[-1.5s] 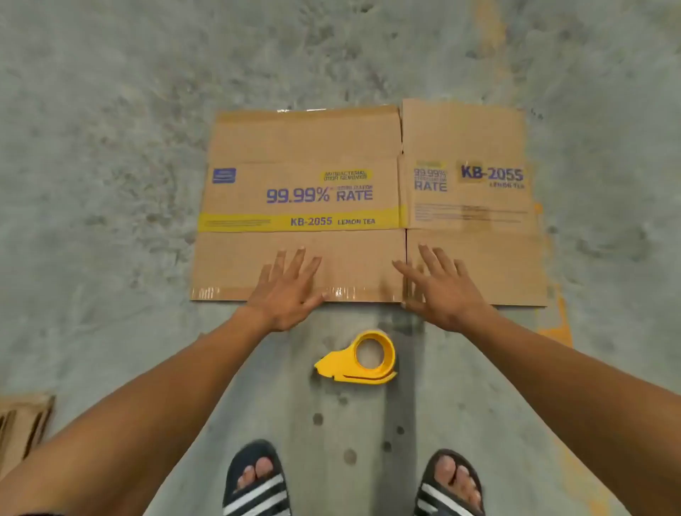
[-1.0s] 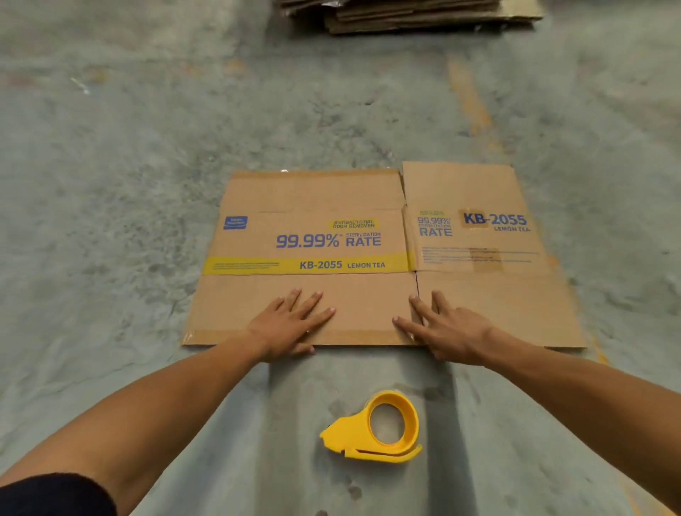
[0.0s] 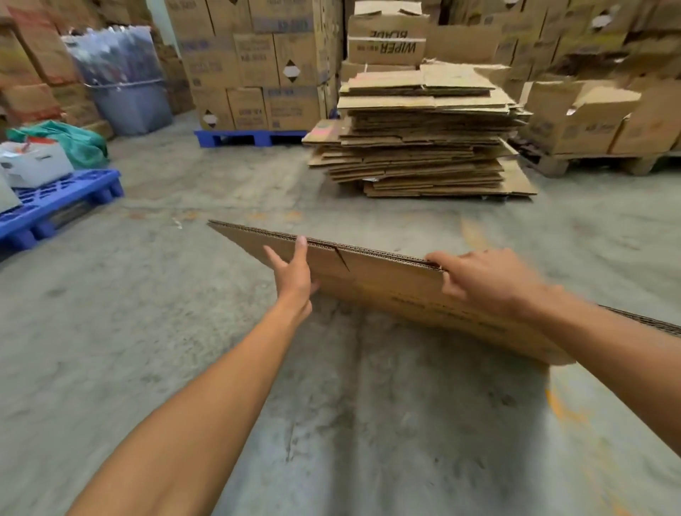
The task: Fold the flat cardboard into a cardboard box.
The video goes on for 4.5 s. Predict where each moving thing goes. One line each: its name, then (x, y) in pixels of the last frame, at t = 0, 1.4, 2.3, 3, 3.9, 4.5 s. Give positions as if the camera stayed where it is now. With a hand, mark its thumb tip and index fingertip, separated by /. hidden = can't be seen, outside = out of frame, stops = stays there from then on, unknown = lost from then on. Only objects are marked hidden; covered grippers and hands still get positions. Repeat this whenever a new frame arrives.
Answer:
brown cardboard box with yellow stripe: (410, 293) (416, 303) (399, 325) (397, 333) (402, 349) (405, 345)
left hand: (305, 240)/(267, 246) (275, 210)/(303, 172) (281, 253)/(266, 197) (347, 281)/(328, 259) (367, 299)/(340, 306) (345, 264)/(351, 243)
right hand: (441, 275)/(422, 253) (560, 211)/(566, 219) (525, 223)/(536, 188) (461, 335)/(463, 311) (417, 215)/(439, 235) (416, 226)/(441, 273)

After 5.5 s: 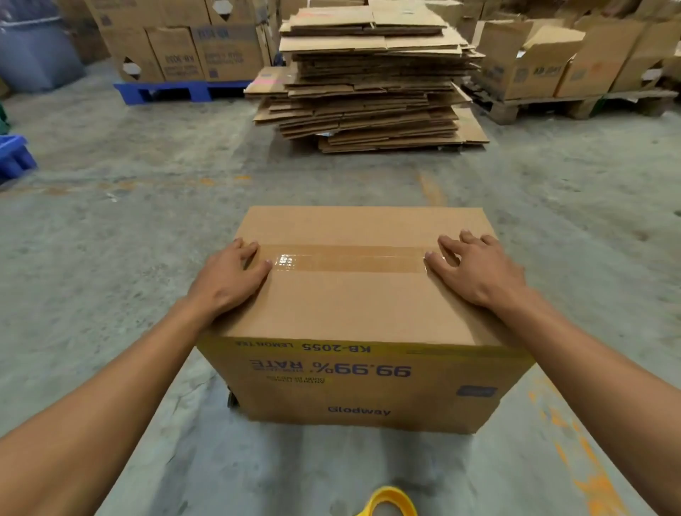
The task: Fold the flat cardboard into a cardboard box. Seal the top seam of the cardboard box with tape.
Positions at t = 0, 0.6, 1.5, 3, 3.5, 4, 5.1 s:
brown cardboard box with yellow stripe: (364, 319) (369, 360) (387, 358) (377, 369) stops
yellow tape dispenser: (387, 504) (387, 504) outside (413, 283) (439, 275) (441, 272) (466, 271)
left hand: (270, 259)/(255, 240) (301, 318)/(292, 280) (302, 313)/(296, 278) (296, 221)/(327, 274) (361, 238)/(376, 273) (383, 272)/(383, 277) (391, 283)/(383, 287)
right hand: (429, 252)/(442, 235) (385, 300)/(393, 274) outside/(347, 510) (420, 244)/(370, 225) (459, 231)/(428, 264) (465, 235)/(406, 259) (470, 233)/(419, 216)

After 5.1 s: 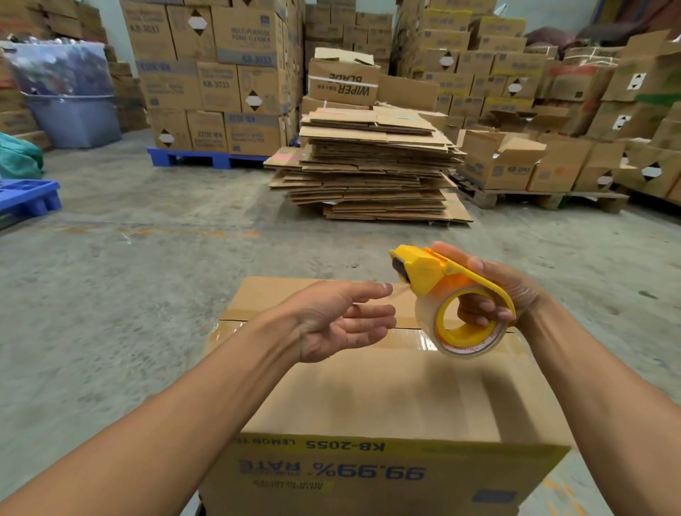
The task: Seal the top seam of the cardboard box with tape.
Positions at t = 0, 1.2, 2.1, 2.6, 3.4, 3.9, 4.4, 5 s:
yellow tape dispenser: (453, 298) (396, 306) (303, 318) (303, 319) (316, 317) (431, 320) (438, 320) (560, 329)
left hand: (395, 293)/(387, 300) (293, 281)/(285, 286) (214, 310)/(214, 315) (207, 339)/(211, 341) (278, 345)/(257, 300) (283, 345)/(262, 303) (404, 343)/(382, 295) (416, 347)/(400, 307)
right hand: (455, 261)/(416, 249) (388, 283)/(359, 274) (273, 310)/(260, 302) (273, 311)/(260, 305) (293, 306)/(276, 303) (408, 311)/(387, 310) (410, 309)/(389, 307) (540, 319)/(508, 313)

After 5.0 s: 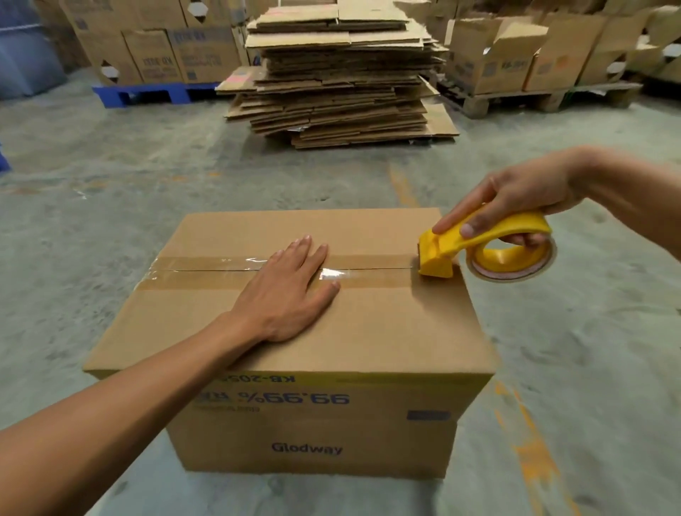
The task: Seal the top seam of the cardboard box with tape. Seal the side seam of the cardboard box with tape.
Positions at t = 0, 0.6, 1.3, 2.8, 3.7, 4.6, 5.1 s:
brown cardboard box with yellow stripe: (309, 340) (304, 337) (282, 321) (327, 317) stops
yellow tape dispenser: (490, 247) (488, 253) (563, 251) (520, 202) (490, 226) (503, 236) (556, 269)
left hand: (336, 281)/(325, 239) (343, 282)/(329, 239) (466, 294)/(421, 240) (416, 142)/(424, 191) (424, 184)/(424, 203) (429, 233)/(428, 237) (384, 246)/(384, 247)
right hand: (466, 238)/(437, 234) (464, 242)/(435, 240) (539, 238)/(503, 234) (545, 142)/(491, 141) (502, 175)/(457, 166) (524, 180)/(469, 175) (570, 227)/(505, 204)

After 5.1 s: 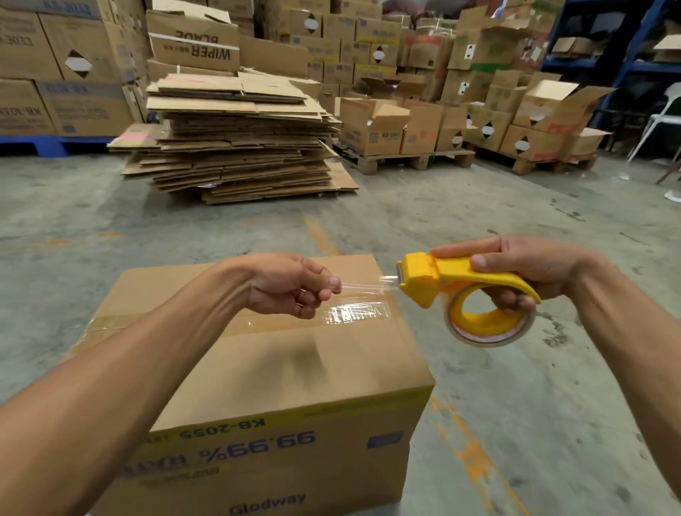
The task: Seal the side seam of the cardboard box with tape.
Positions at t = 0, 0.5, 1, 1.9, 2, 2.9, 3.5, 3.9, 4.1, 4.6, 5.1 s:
brown cardboard box with yellow stripe: (266, 383) (266, 383) (266, 383) (266, 383) (266, 383) (256, 370) (262, 372) (255, 378) (253, 372) (255, 375) (264, 378)
yellow tape dispenser: (471, 295) (425, 299) (395, 289) (386, 285) (385, 285) (382, 281) (419, 378) (424, 384) (426, 391) (436, 487) (429, 513)
left hand: (338, 294)/(340, 295) (374, 244)/(373, 245) (361, 240)/(362, 249) (368, 249)/(367, 255) (368, 250)/(367, 256) (362, 249)/(368, 253) (363, 267)/(376, 254) (412, 324)/(433, 314) (410, 317)/(426, 314) (405, 317)/(421, 321) (407, 317)/(419, 323)
right hand: (476, 267)/(428, 252) (407, 264)/(401, 249) (377, 257)/(379, 243) (370, 251)/(372, 238) (368, 251)/(371, 238) (363, 251)/(356, 248) (401, 335)/(402, 309) (406, 336)/(398, 316) (408, 342)/(404, 317) (424, 457)/(423, 407) (432, 464)/(418, 464)

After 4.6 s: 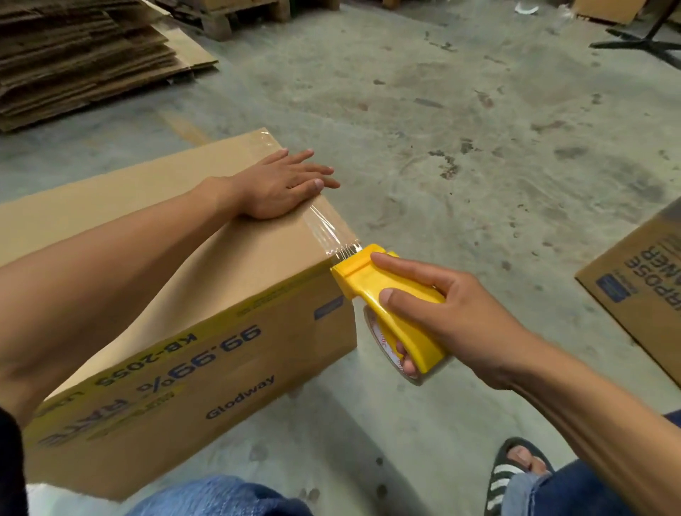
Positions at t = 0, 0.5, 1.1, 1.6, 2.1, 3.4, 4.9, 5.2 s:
brown cardboard box with yellow stripe: (186, 303) (202, 303) (180, 303) (169, 303) (199, 306) (358, 217) stops
yellow tape dispenser: (394, 311) (390, 334) (413, 296) (314, 140) (94, 166) (301, 104) (303, 121) (318, 136)
left hand: (321, 182)/(338, 183) (323, 181)/(336, 187) (356, 247)/(367, 226) (301, 237)/(308, 199) outside (238, 151)/(262, 178) (316, 259)/(261, 226) (239, 210)/(243, 214)
right hand: (377, 293)/(365, 252) (383, 298)/(371, 305) (393, 271)/(388, 271) (294, 121)/(287, 94) (42, 148)/(23, 107) (285, 54)/(254, 48) (292, 72)/(259, 67) (299, 86)/(263, 86)

